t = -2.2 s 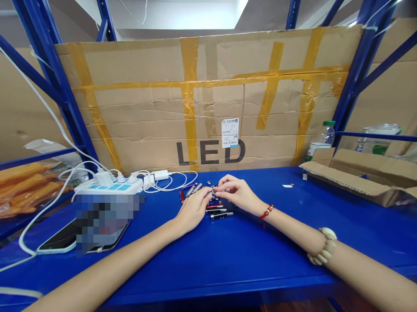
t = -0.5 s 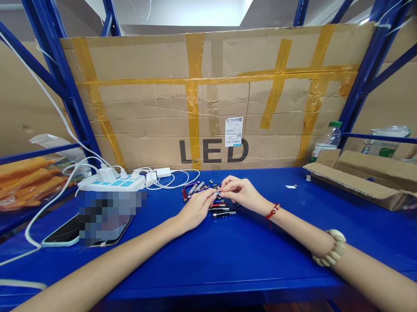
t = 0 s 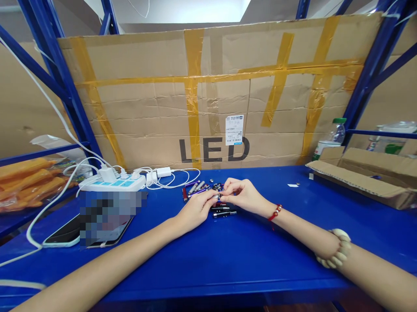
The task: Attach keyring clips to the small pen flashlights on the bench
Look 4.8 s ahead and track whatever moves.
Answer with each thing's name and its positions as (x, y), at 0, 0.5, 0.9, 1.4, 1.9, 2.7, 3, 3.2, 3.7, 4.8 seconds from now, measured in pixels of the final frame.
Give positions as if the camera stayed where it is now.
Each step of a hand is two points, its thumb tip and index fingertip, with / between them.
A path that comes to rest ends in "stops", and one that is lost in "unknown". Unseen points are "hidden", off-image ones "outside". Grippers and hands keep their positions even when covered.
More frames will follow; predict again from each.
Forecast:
left hand: (217, 197)/(223, 200) (214, 196)/(221, 193) (215, 195)/(221, 192) (215, 194)/(222, 189) (214, 191)/(220, 188) (216, 199)/(216, 203) (215, 198)/(214, 203) (214, 197)/(214, 202) (216, 195)/(215, 197) (215, 194)/(221, 195)
right hand: (219, 200)/(223, 200) (217, 196)/(221, 198) (217, 193)/(223, 197) (217, 191)/(222, 194) (217, 191)/(220, 188) (219, 200)/(224, 202) (217, 199)/(222, 201) (217, 198)/(222, 200) (217, 193)/(221, 196) (218, 196)/(220, 196)

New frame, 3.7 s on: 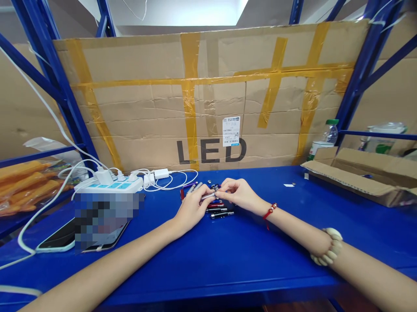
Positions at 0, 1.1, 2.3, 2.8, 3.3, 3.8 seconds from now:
silver pen flashlight: (210, 196) (212, 194) (210, 196) (199, 187) stops
left hand: (213, 196)/(213, 198) (213, 195)/(219, 196) (215, 197)/(215, 197) (205, 184)/(207, 185) (205, 183)/(206, 184) (208, 185)/(210, 187)
right hand: (215, 194)/(218, 197) (216, 197)/(217, 196) (216, 194)/(220, 197) (223, 187)/(227, 188) (224, 192)/(219, 190) (222, 197)/(220, 194)

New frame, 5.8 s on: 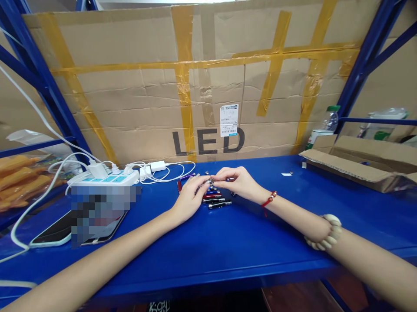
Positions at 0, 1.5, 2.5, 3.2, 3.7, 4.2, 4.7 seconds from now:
silver pen flashlight: (207, 183) (207, 186) (196, 182) (192, 180) hidden hidden hidden
left hand: (209, 183)/(215, 179) (210, 186)/(213, 185) (205, 178)/(206, 178) (200, 174)/(201, 175) (197, 173)/(199, 170) (198, 173)/(201, 174) (198, 172)/(200, 173)
right hand: (214, 185)/(211, 182) (209, 187)/(218, 190) (224, 185)/(216, 182) (225, 184)/(215, 182) (211, 188)/(205, 178) (207, 200)/(201, 181) (210, 195)/(206, 187)

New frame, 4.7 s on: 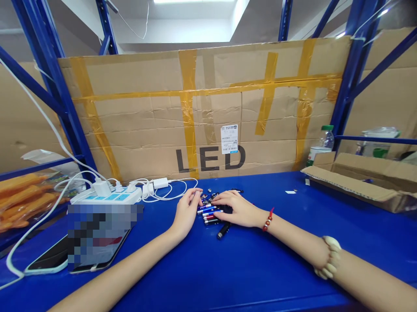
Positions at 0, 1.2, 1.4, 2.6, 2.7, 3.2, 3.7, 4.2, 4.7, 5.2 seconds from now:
black pen flashlight: (223, 231) (213, 228) (216, 230) stops
left hand: (201, 191)/(204, 191) (202, 191)/(204, 191) (200, 191)/(203, 191) (202, 191)/(205, 192) (203, 191)/(205, 192) (203, 192)/(206, 193) (203, 192)/(206, 192) (203, 192)/(207, 193) (203, 195)/(208, 194) (212, 202)/(218, 199)
right hand: (214, 216)/(210, 207) (210, 236)/(210, 225) (214, 208)/(212, 205) (213, 215)/(207, 203) (213, 215)/(208, 204) (215, 204)/(209, 203) (213, 211)/(208, 205) (217, 202)/(213, 197) (219, 197)/(219, 195) (220, 192)/(221, 189)

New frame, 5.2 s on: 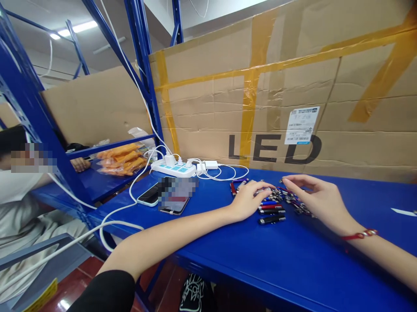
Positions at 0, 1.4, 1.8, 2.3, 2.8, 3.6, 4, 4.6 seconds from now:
silver pen flashlight: hidden (268, 187) (269, 188) (269, 188) (272, 193) (277, 200) (275, 198) (271, 190)
small metal keyring clip: hidden (275, 187) (276, 187) (276, 188) (280, 193) (284, 201) (282, 199) (279, 190)
left hand: (271, 190)/(278, 189) (273, 190)/(278, 186) (273, 190)/(278, 187) (272, 191)/(279, 191) (276, 193)/(283, 196) (276, 200)/(286, 203) (275, 199)/(286, 198) (275, 195)/(284, 191)
right hand: (283, 183)/(282, 181) (278, 188)/(273, 188) (278, 189)/(275, 190) (284, 192)/(274, 189) (285, 197)/(278, 195) (287, 199)/(287, 206) (285, 200)/(287, 204) (280, 190)/(287, 196)

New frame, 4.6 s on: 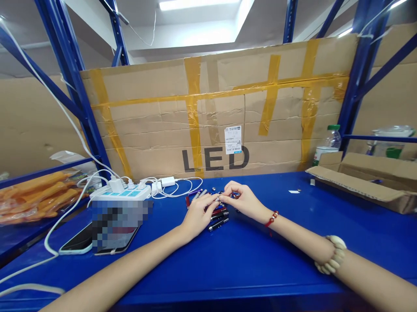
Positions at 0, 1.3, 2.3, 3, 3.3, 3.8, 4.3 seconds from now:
left hand: (218, 202)/(224, 196) (218, 201)/(221, 208) (218, 200)/(221, 208) (216, 198)/(217, 210) (216, 198)/(219, 208) (216, 199)/(221, 201) (217, 199)/(220, 202)
right hand: (218, 197)/(226, 201) (219, 195)/(216, 194) (221, 194)/(215, 194) (220, 195)/(212, 192) (220, 196)/(213, 193) stops

